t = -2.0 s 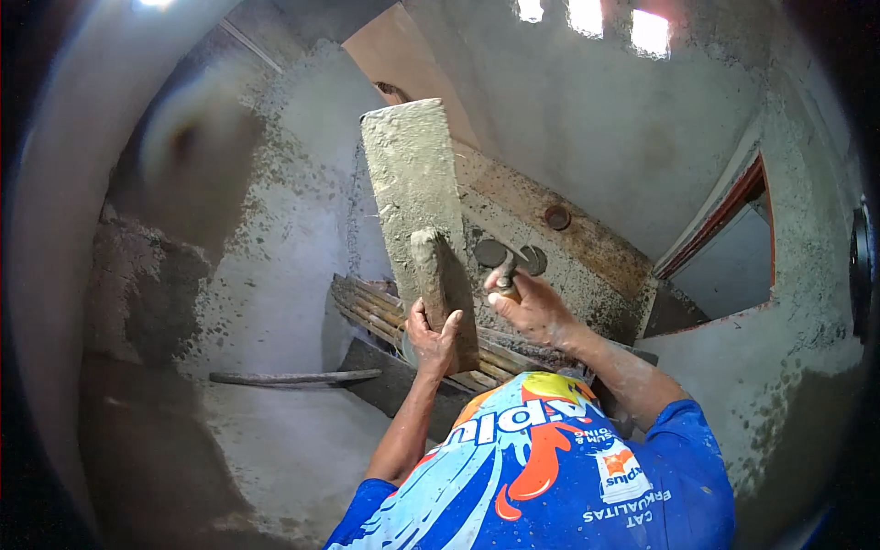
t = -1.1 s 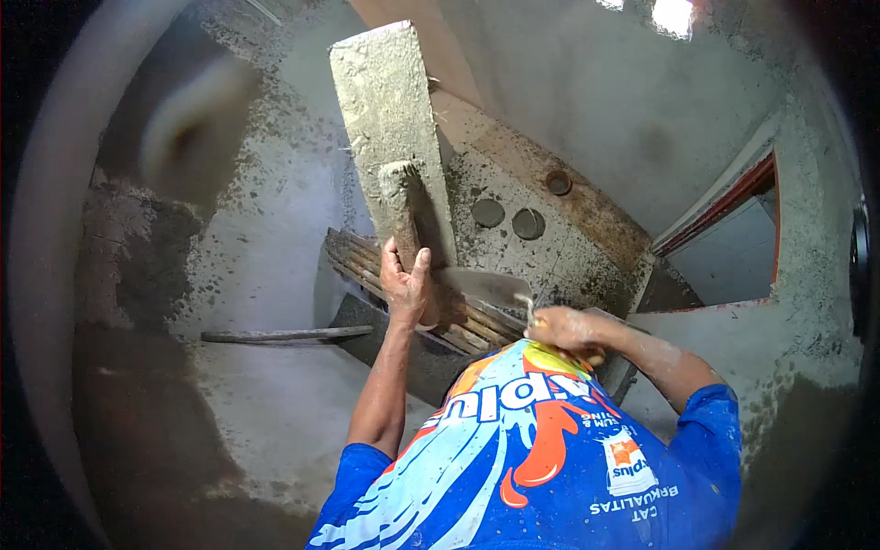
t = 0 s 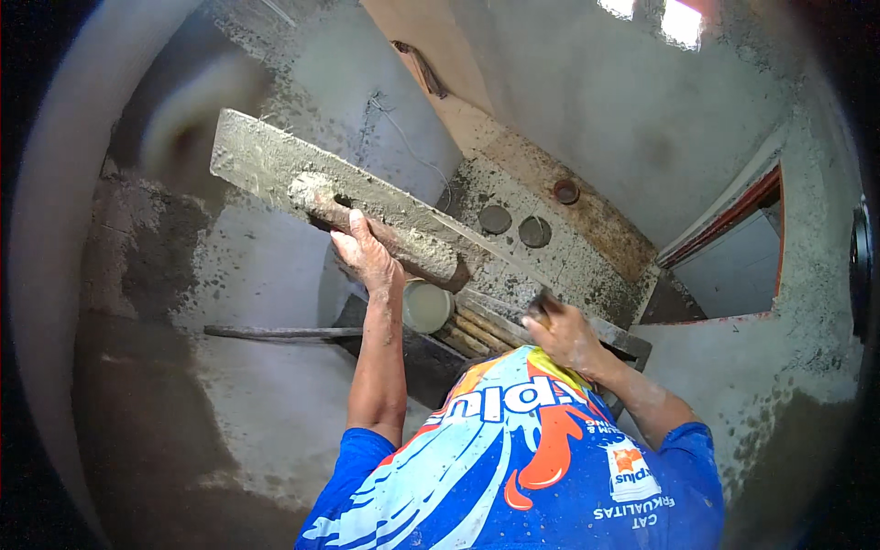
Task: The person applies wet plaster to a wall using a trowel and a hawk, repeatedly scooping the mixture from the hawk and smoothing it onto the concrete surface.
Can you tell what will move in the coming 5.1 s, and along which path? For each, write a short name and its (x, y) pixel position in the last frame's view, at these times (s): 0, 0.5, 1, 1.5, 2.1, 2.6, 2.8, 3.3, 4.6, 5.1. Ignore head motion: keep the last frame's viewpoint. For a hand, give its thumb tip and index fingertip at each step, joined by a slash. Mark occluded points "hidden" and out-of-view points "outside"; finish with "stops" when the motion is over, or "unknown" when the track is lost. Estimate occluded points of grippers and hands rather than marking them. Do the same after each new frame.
long rectangular plastering float (hawk): (364, 213) (337, 203) (341, 200) (332, 197) (353, 225) (380, 248) (409, 252) (400, 257) (377, 289) (387, 306)
pointed metal trowel with wooden handle: (542, 302) (522, 302) (501, 301) (484, 269) (501, 271) (509, 254) (520, 274) (491, 234) (569, 249) (582, 289)
left hand: (354, 211)/(343, 206) (355, 221)/(349, 215) (359, 226)/(360, 221) (357, 230)/(354, 224) (349, 233)/(346, 230) (346, 245)/(360, 239) (369, 256)/(380, 252) (376, 253)/(389, 245) (373, 276)/(383, 269) (403, 328)/(391, 321)
right hand: (528, 324)/(541, 314) (500, 324)/(510, 319) (495, 323)/(504, 314) (498, 318)/(510, 319) (506, 302)/(518, 294) (515, 311)/(527, 310) (495, 295)/(504, 293) (480, 274)/(488, 282) (583, 289)/(598, 289) (596, 323)/(609, 317)

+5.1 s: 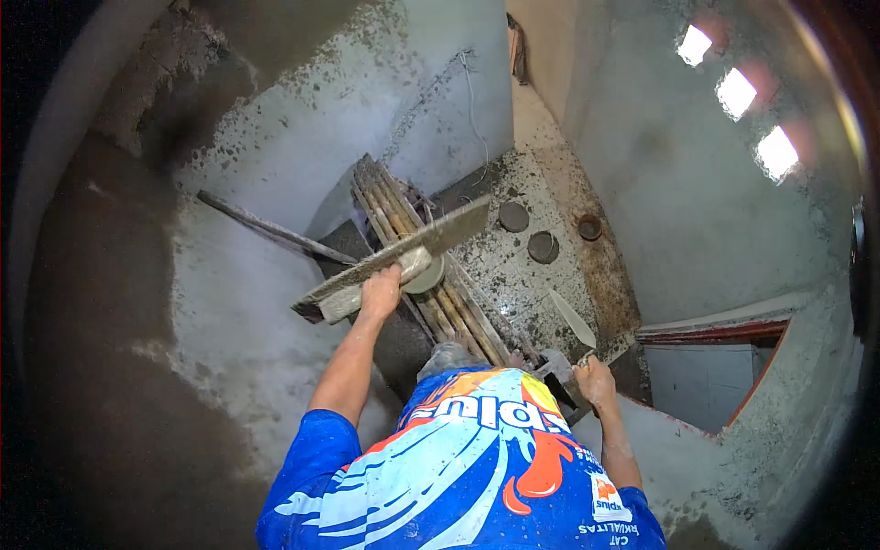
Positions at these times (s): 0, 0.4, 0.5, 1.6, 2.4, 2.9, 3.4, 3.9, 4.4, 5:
long rectangular plastering float (hawk): (393, 257) (366, 326) (366, 331) (377, 336) (351, 374) (365, 368) (388, 355) (378, 365) (375, 360) (363, 372)
pointed metal trowel with wooden handle: (586, 338) (560, 351) (542, 346) (442, 276) (432, 273) stops
left hand: (399, 286)/(390, 273) (367, 343)/(363, 334) (369, 350)/(363, 341) (381, 329)/(371, 334) (348, 375)/(351, 381) (365, 378)/(370, 384) (380, 365)/(390, 366) (383, 373)/(385, 377) (381, 378)/(368, 377) (357, 381)/(367, 386)
right hand: (574, 369)/(587, 369) (553, 375)/(563, 374) (540, 368)/(548, 369) (432, 256)/(437, 257) (414, 272)/(415, 271) (365, 341)/(359, 343) (446, 232)/(447, 227) (383, 352)/(376, 348) (405, 272)/(405, 282) (424, 262)/(428, 264)

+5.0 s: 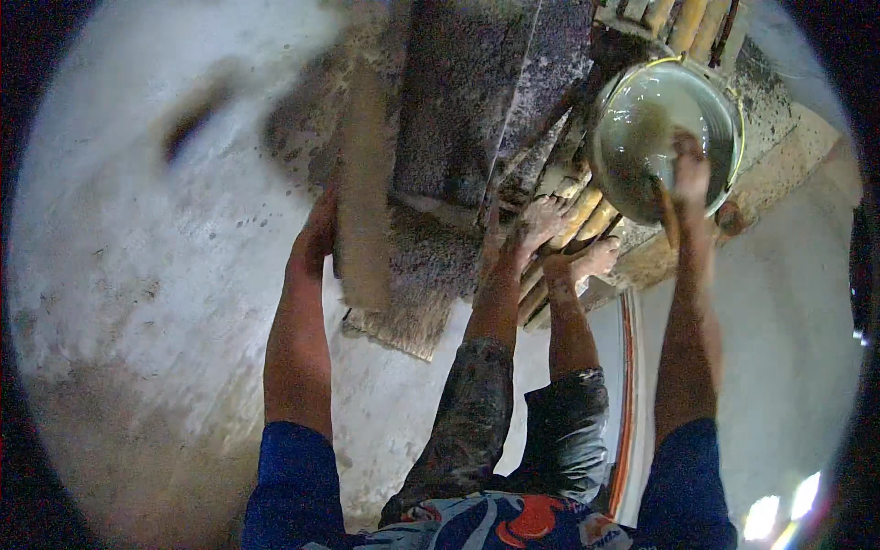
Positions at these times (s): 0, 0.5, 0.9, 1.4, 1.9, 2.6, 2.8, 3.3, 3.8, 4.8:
long rectangular plastering float (hawk): (363, 186) (391, 160) (358, 199) (409, 143) (690, 108) (696, 102) stops
left hand: (341, 187)/(358, 190) (372, 188)/(385, 191) (337, 205)/(359, 206) (396, 192)/(366, 165) (645, 126)/(635, 83) (525, 416)/(582, 294) (410, 199)/(401, 125) (389, 319)/(392, 297) (498, 404)/(497, 380) (612, 501)/(601, 484)
right hand: (683, 133)/(675, 128) (402, 294)/(394, 259) (592, 284)/(592, 265) (616, 350)/(618, 341) (589, 355)/(586, 347) (715, 541)/(727, 506) (770, 478)/(786, 424) (582, 456)/(585, 442) (569, 529)/(594, 530) (518, 518)/(535, 509)

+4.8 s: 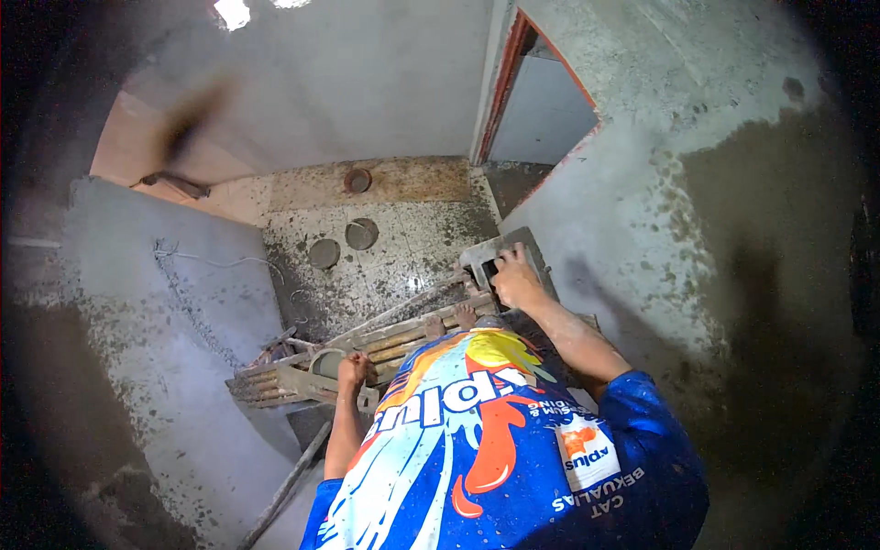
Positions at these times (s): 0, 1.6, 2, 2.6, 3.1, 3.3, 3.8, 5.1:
left hand: (363, 351)/(369, 360) (384, 354)/(386, 355) (431, 434)/(417, 393) (452, 421)/(441, 393) (437, 417)/(440, 392) (433, 417)/(437, 393) (430, 389)/(428, 357) (508, 337)/(500, 340)
right hand: (480, 296)/(482, 270) (548, 333)/(549, 332) (549, 340)/(541, 335) (574, 345)/(571, 341) (567, 362)/(562, 357) (564, 360)/(562, 359) (573, 349)/(569, 345) (664, 192)/(657, 171)

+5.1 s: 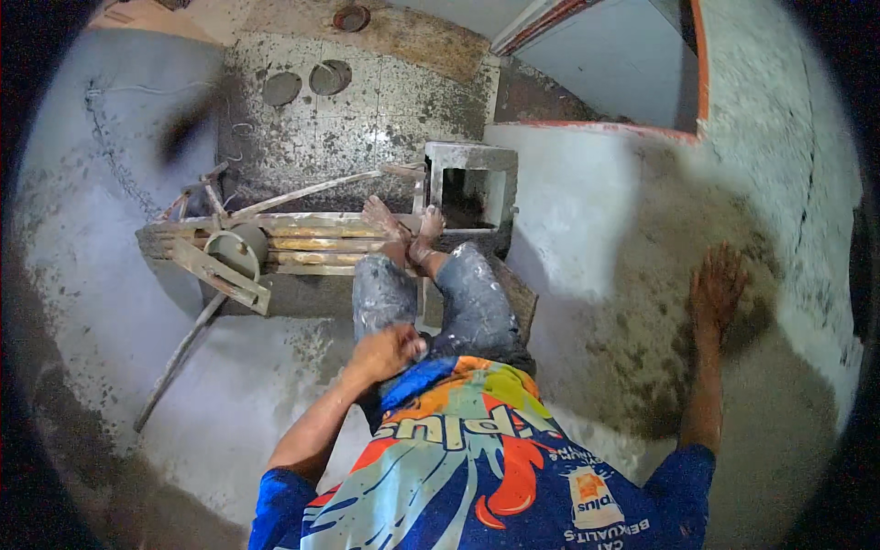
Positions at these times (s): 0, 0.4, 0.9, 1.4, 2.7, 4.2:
left hand: (418, 341)/(408, 334) (304, 199)/(298, 198) (295, 295)/(289, 300) (377, 274)/(375, 279) (337, 231)/(338, 232) (387, 162)/(390, 165)
right hand: (700, 272)/(712, 246) (702, 268)/(713, 239) (706, 280)/(725, 253) (709, 279)/(719, 249) (598, 186)/(604, 178) (563, 142)/(566, 128)

